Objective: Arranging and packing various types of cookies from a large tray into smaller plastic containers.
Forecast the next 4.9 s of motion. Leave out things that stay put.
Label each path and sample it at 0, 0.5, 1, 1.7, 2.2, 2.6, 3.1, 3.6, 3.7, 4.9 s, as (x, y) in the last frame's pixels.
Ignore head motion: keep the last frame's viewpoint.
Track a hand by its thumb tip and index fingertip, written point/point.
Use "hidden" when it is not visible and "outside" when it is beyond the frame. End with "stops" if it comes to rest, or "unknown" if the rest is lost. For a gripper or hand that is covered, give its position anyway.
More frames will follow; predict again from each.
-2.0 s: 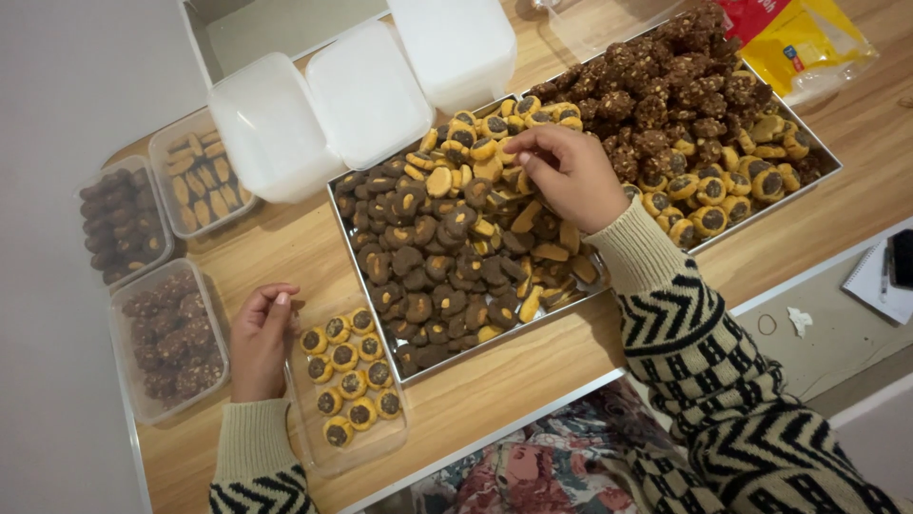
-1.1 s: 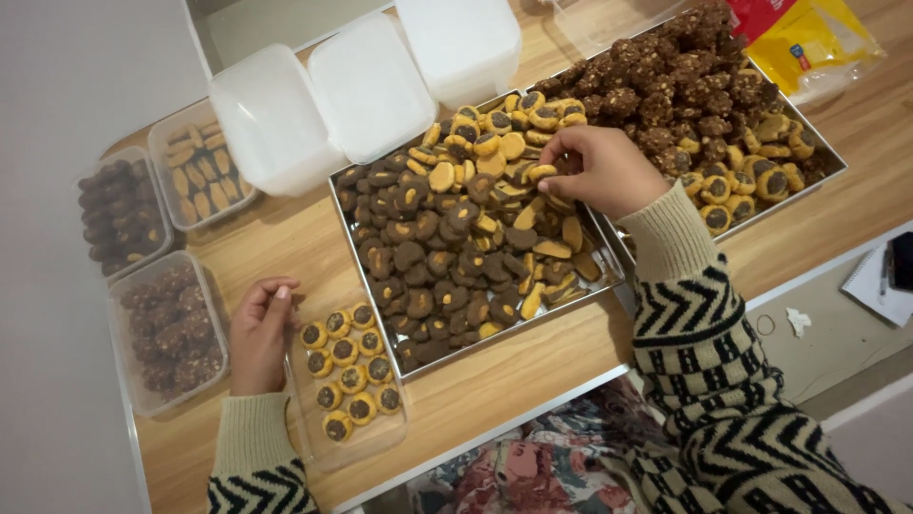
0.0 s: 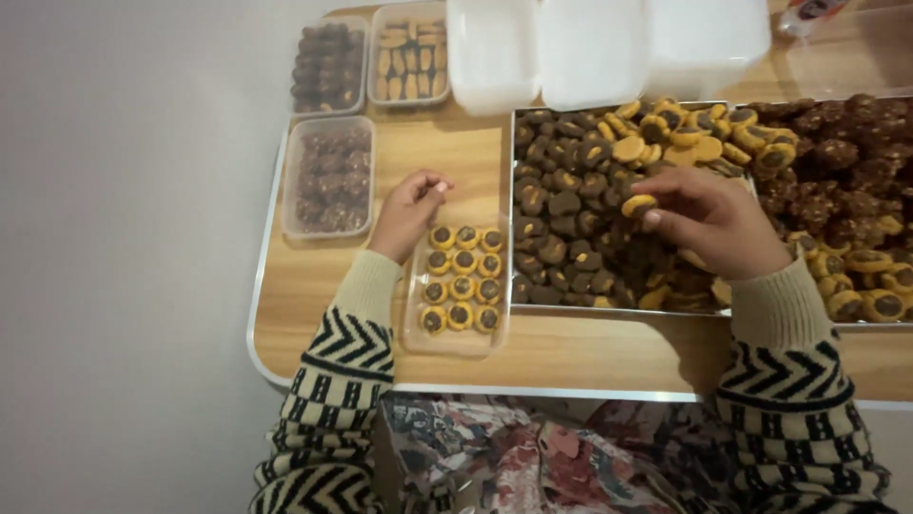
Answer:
yellow cookie with chocolate center: (638, 207) hidden hidden (487, 335) stops
right hand: (645, 218)/(632, 193) (478, 333)/(478, 312) (475, 347)/(487, 333) (500, 328)/(487, 331) (495, 329)/(493, 323) (631, 193)/(606, 197) (784, 165)/(760, 155) (812, 157)/(808, 130) (803, 160)/(799, 136) (735, 165)/(725, 152)

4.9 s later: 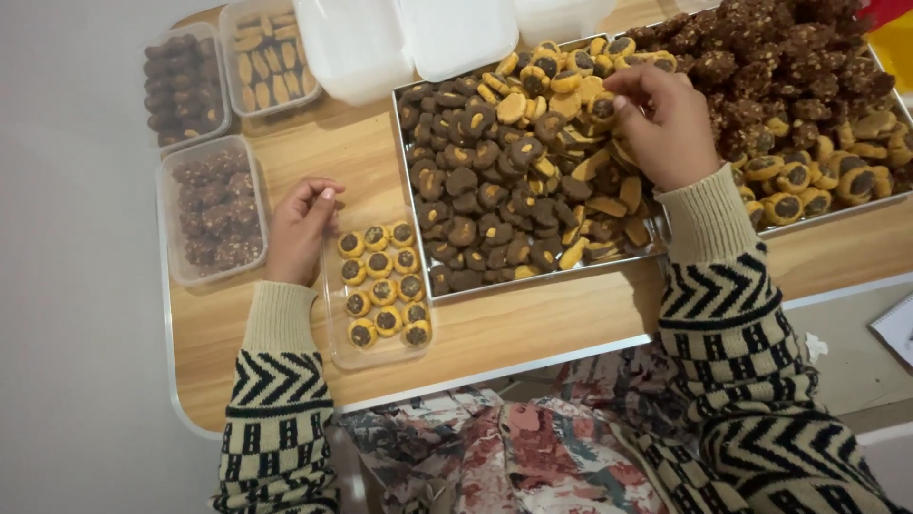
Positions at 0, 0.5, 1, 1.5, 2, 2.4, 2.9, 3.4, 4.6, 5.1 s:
yellow cookie with chocolate center: hidden hidden hidden hidden (571, 84) (567, 92) (578, 104) (582, 111) stops
right hand: (619, 101)/(607, 89) (613, 98)/(609, 90) (583, 112)/(585, 66) (577, 126)/(565, 87) (562, 141)/(554, 104) (561, 140)/(556, 112) (584, 126)/(583, 87) (584, 132)/(583, 95) (577, 142)/(583, 109) (579, 130)/(577, 89)

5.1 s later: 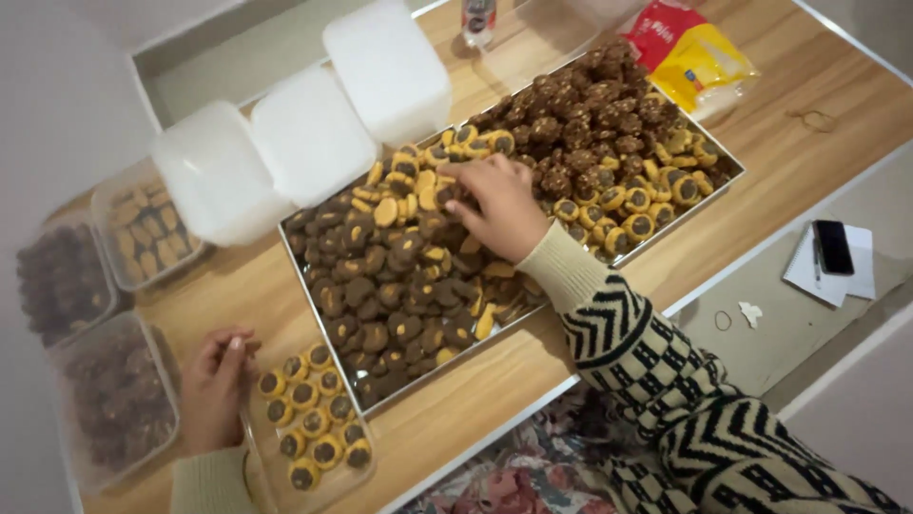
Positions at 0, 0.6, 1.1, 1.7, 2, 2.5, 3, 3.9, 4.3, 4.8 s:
yellow cookie with chocolate center: (448, 193) (442, 195) (433, 198) (433, 196) (436, 197) (442, 195) (440, 191) (437, 192) (443, 186) (401, 258)
left hand: (236, 341)/(245, 335) (233, 339)/(243, 335) (235, 338)/(246, 333) (235, 339)/(244, 333) (235, 337)/(246, 328) (240, 336)/(249, 327) (240, 331)/(250, 321) (238, 331)/(248, 321) (240, 330)/(250, 320) (249, 320)/(257, 310)
right hand: (449, 204)/(436, 172) (442, 198)/(432, 177) (440, 197)/(432, 180) (440, 199)/(433, 181) (444, 201)/(437, 179) (447, 199)/(439, 177) (444, 196)/(436, 173) (441, 191)/(432, 173) (447, 184)/(439, 164) (403, 260)/(393, 237)

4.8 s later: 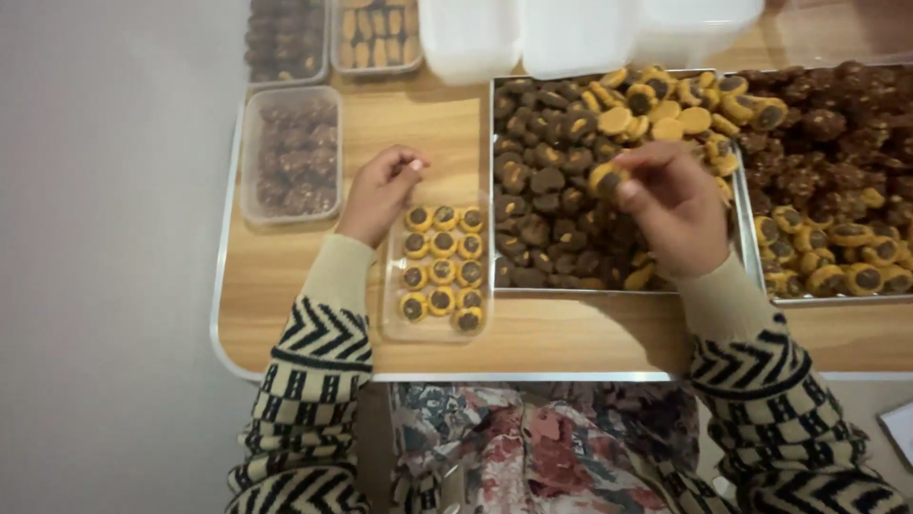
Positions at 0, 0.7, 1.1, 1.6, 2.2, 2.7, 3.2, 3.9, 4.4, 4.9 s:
yellow cookie with chocolate center: (608, 181) (434, 320) (440, 324) (440, 323) (439, 322) hidden hidden (438, 321) stops
right hand: (618, 184)/(622, 156) (434, 331)/(432, 316) (442, 324)/(440, 317) (442, 316)/(442, 309) (446, 320)/(447, 311) (431, 329)/(425, 321) (431, 328)/(427, 319) (580, 175)/(567, 168) (725, 127)/(703, 105) (717, 140)/(703, 95)

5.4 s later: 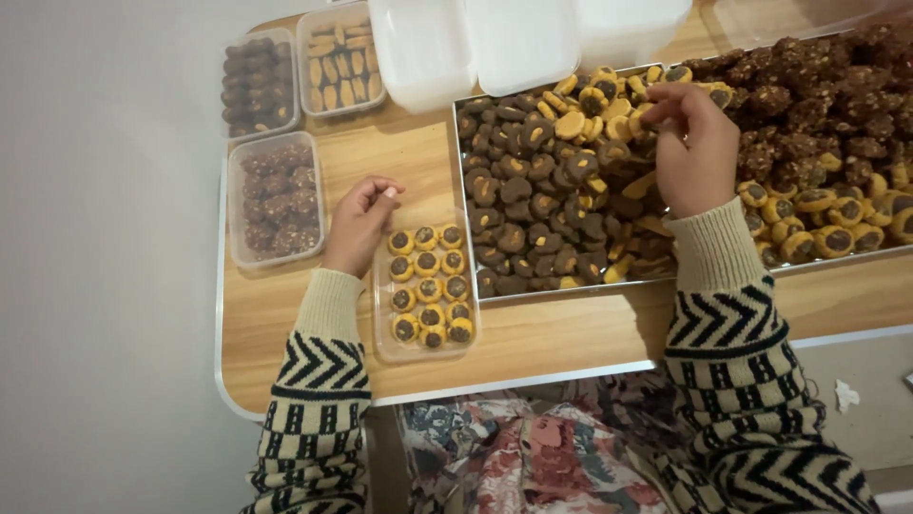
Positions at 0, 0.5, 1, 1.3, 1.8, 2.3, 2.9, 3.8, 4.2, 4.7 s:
yellow cookie with chocolate center: (643, 119) (647, 115) (639, 125) (639, 128) (640, 127) (644, 129) (645, 134) (409, 324) (403, 336) (406, 342)
right hand: (673, 122)/(648, 96) (659, 134)/(649, 88) (657, 134)/(637, 118) (655, 139)/(633, 127) (649, 135)/(634, 121) (648, 145)/(637, 111) (641, 140)/(636, 106) (407, 342)/(390, 320) (405, 352)/(389, 330) (401, 343)/(395, 338)

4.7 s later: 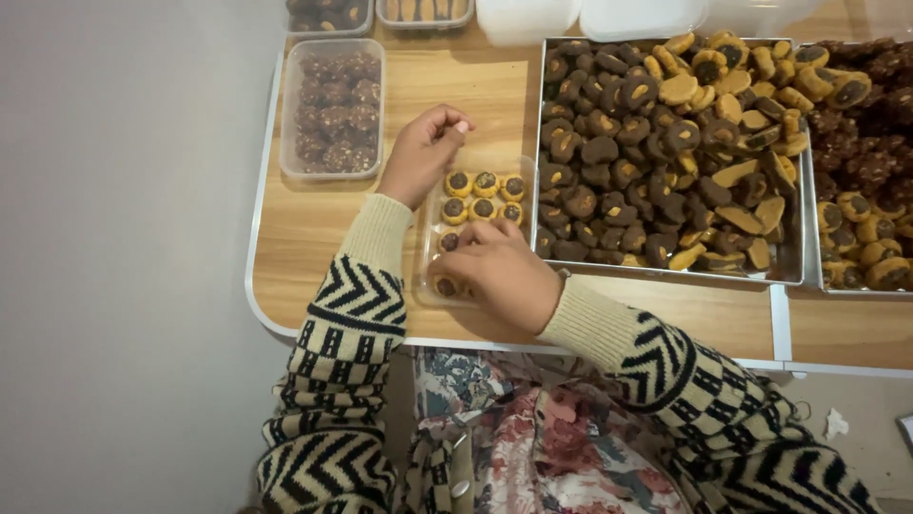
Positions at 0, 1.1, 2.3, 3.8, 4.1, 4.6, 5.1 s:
left hand: (463, 127)/(472, 124) (461, 127)/(472, 125) (461, 127)/(472, 126) (474, 152)/(476, 133) stops
right hand: (444, 286)/(438, 279) (466, 262)/(449, 261) (465, 274)/(457, 273) (732, 104)/(723, 109) (804, 83)/(798, 90) (716, 143)/(735, 112) (707, 157)/(723, 126)

